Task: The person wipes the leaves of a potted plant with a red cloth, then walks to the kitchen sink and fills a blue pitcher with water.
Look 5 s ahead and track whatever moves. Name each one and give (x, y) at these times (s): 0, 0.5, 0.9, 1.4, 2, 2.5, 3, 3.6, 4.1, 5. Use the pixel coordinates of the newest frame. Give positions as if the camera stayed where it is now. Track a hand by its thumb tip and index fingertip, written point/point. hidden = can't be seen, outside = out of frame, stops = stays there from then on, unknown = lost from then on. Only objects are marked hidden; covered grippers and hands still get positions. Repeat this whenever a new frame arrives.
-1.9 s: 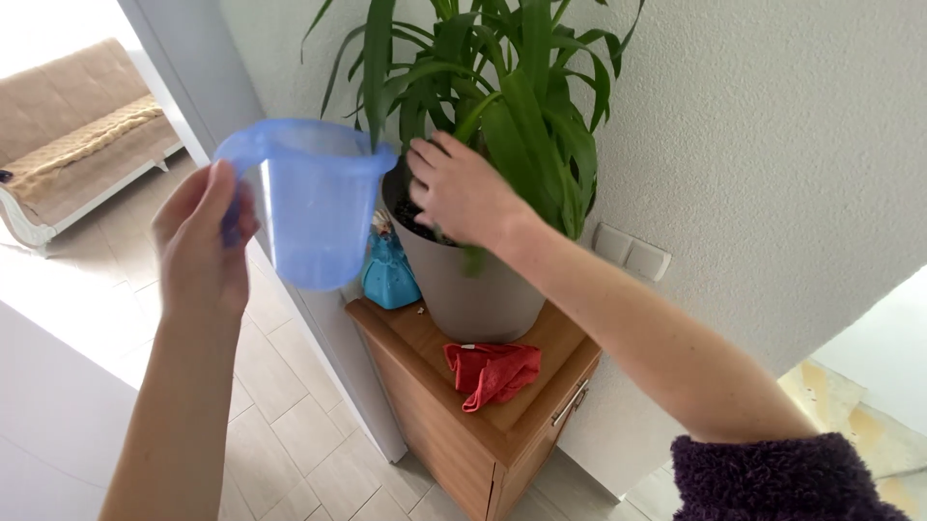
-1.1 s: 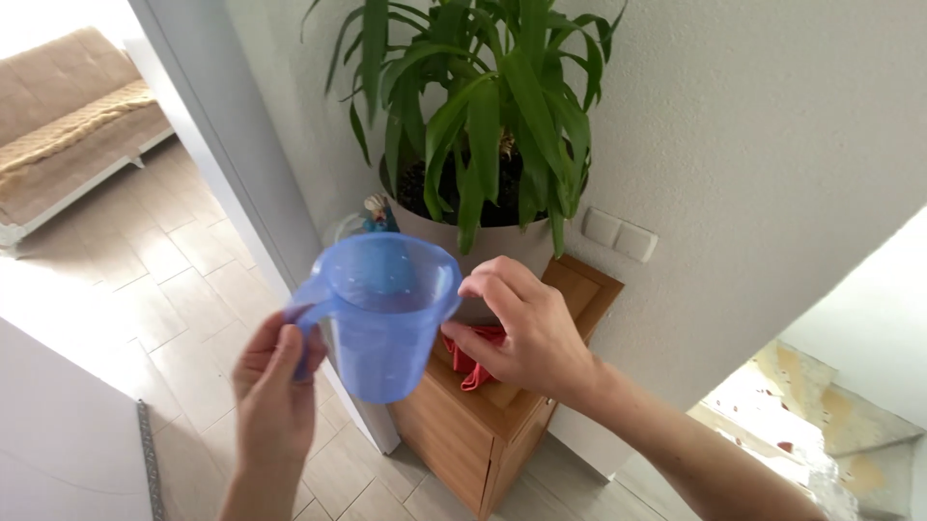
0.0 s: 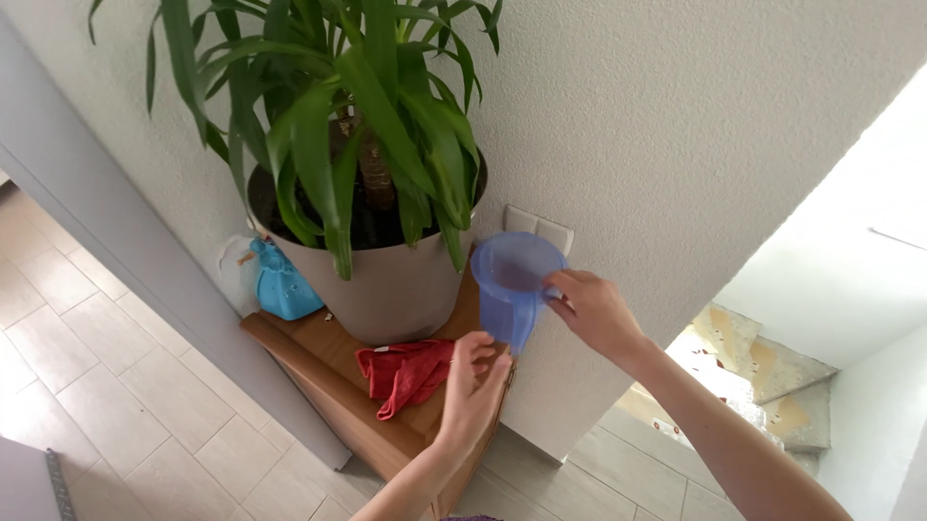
translucent blue plastic pitcher: (514, 287) (515, 249) (514, 245) (497, 260) stops
red cloth: (406, 372) (406, 372) (406, 372) (418, 363) (411, 370) (413, 368) (413, 366) (433, 293) outside (314, 219)
left hand: (506, 360)/(494, 341) (471, 350)/(465, 338) (451, 351)/(447, 336) (426, 377)/(401, 354) (403, 355)/(400, 351) (379, 346)/(358, 327) (385, 343)/(388, 328) (232, 205)/(257, 178) (214, 101)/(322, 92) (231, 156)/(330, 139)
right hand: (549, 301)/(544, 289) (542, 266)/(535, 250) (542, 261)/(538, 251) (539, 283)/(525, 269) (413, 363)/(418, 350) (408, 336)/(415, 315) (443, 328)/(399, 322) (440, 269)/(420, 250) (199, 15)/outside (291, 272)/(275, 221)

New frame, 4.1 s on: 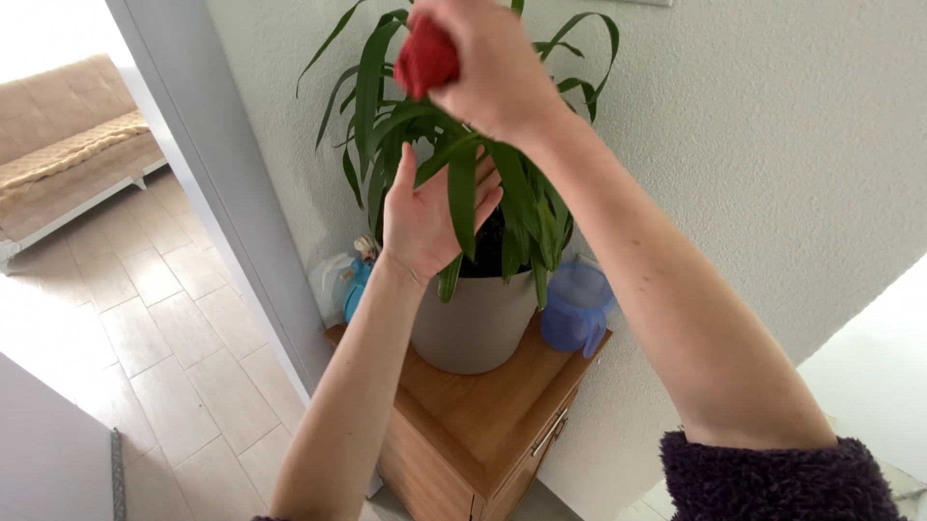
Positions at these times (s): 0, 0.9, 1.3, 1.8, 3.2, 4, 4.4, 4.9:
red cloth: (427, 58) (448, 247) (423, 338) (543, 258) (516, 232) (516, 375) (501, 314) (473, 176)
left hand: (401, 145)/(481, 145) (392, 187)/(466, 180) (386, 188)/(463, 175) (461, 204)/(478, 182) (447, 202)/(499, 184) (458, 188)/(496, 170) (431, 214)/(443, 202) (440, 217)/(489, 217)
right hand: (420, 87)/(410, 29) (436, 284)/(433, 241) (408, 360)/(392, 323) (524, 257)/(517, 196) (497, 256)/(501, 210) (505, 355)/(495, 328) (482, 294)/(481, 267) (478, 195)/(471, 161)

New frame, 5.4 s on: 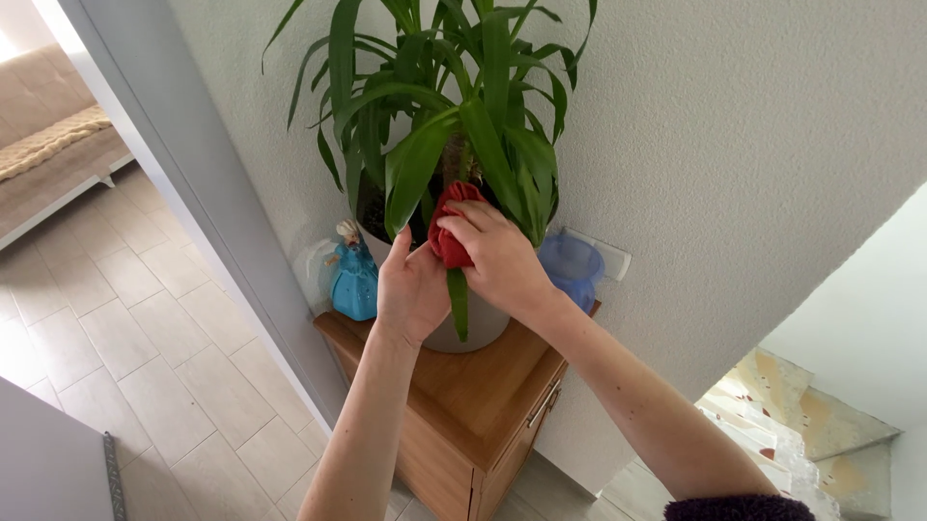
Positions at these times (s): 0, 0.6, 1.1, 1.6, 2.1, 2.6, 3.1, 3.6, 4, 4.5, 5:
red cloth: (455, 224) (443, 305) (434, 368) (468, 389) (483, 343) (505, 329) (513, 327) (535, 305) (628, 96) outside (491, 36)
left hand: (403, 227)/(462, 221) (387, 256)/(453, 249) (396, 305)/(449, 307) (415, 233)/(385, 256) (399, 245)/(384, 250) (376, 235)/(368, 236) (363, 215)/(355, 202) (348, 204)/(342, 197) (345, 58)/(358, 45) (442, 4)/(452, 28) (379, 16)/(455, 26)
right hand: (460, 249)/(438, 221) (443, 338)/(422, 303) (434, 399)/(412, 366) (469, 400)/(447, 362) (481, 344)/(466, 310) (501, 326)/(489, 298) (507, 321)/(497, 294) (532, 278)/(536, 273) (654, 62)/(636, 51) outside (475, 36)/(464, 12)

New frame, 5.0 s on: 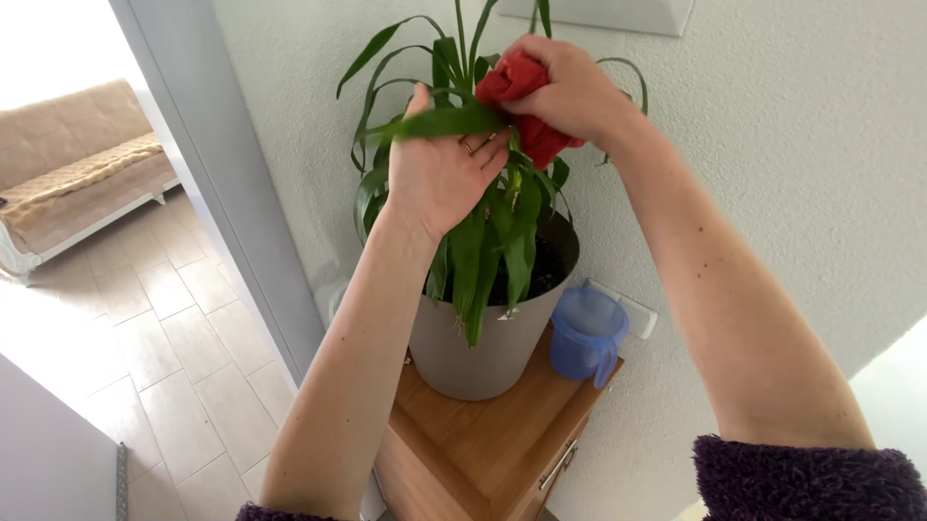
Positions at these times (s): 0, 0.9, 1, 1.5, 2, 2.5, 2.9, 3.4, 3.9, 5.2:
red cloth: (524, 104) (452, 209) (449, 227) (508, 353) (571, 241) (505, 132) (508, 162) (518, 277) (563, 213) (496, 244)
left hand: (419, 85)/(490, 92) (417, 153)/(477, 132) (414, 141)/(482, 128) (450, 185)/(457, 177) (456, 183)/(455, 167) (470, 173)/(495, 152) (449, 121)/(514, 138) (449, 136)/(496, 146) (445, 223)/(448, 212) (451, 237)/(480, 243)
right hand: (508, 103)/(500, 81) (452, 251)/(425, 209) (450, 274)/(423, 241) (500, 332)/(484, 283) (556, 214)/(556, 185) (530, 147)/(492, 120) (508, 178)/(484, 155) (516, 280)/(493, 251) (558, 211)/(546, 174) (531, 264)/(466, 233)

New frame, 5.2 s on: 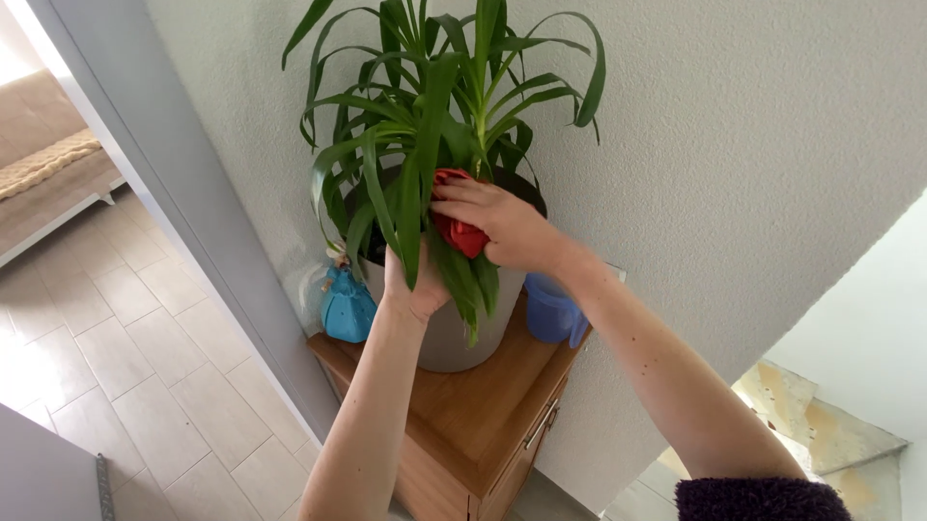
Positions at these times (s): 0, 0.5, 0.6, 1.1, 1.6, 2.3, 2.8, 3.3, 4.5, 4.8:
red cloth: (459, 214) (473, 271) (475, 284) (498, 333) (490, 175) (485, 265) (488, 359) (540, 270) (509, 292) (478, 299)
left hand: (414, 212)/(444, 215) (445, 220)/(483, 214) (442, 212)/(483, 212) (457, 218)/(471, 204) (501, 254)/(490, 220) (444, 246)/(460, 252) (449, 244)/(470, 236) (420, 289)/(434, 271) (368, 258)/(349, 235) (349, 237)/(346, 219)
right hand: (496, 231)/(427, 204) (487, 290)/(431, 261) (483, 304)/(437, 274) (488, 341)/(483, 305) (516, 195)/(471, 165) (505, 291)/(464, 253) (495, 369)/(461, 335) (547, 279)/(530, 234) (515, 289)/(510, 264) (486, 297)/(487, 272)

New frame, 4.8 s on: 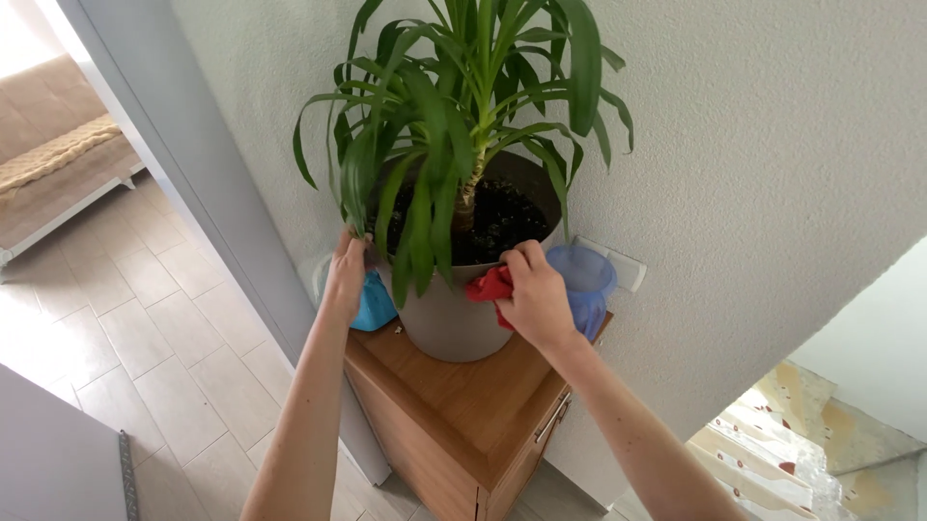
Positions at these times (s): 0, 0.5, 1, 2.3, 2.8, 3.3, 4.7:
red cloth: (494, 291) (460, 292) (540, 282) (477, 296) (465, 301) (551, 320) (457, 142)
left hand: (364, 226)/(361, 207) (352, 216)/(348, 197) (406, 279)/(405, 256) (433, 278)/(414, 259) (418, 272)/(401, 246) (409, 148)/(454, 142) (452, 157)/(463, 146)
right hand: (502, 289)/(504, 264) (468, 292)/(476, 270) (542, 279)/(525, 233) (487, 289)/(500, 272) (467, 292)/(480, 264) (565, 300)/(564, 304) (433, 134)/(435, 99)

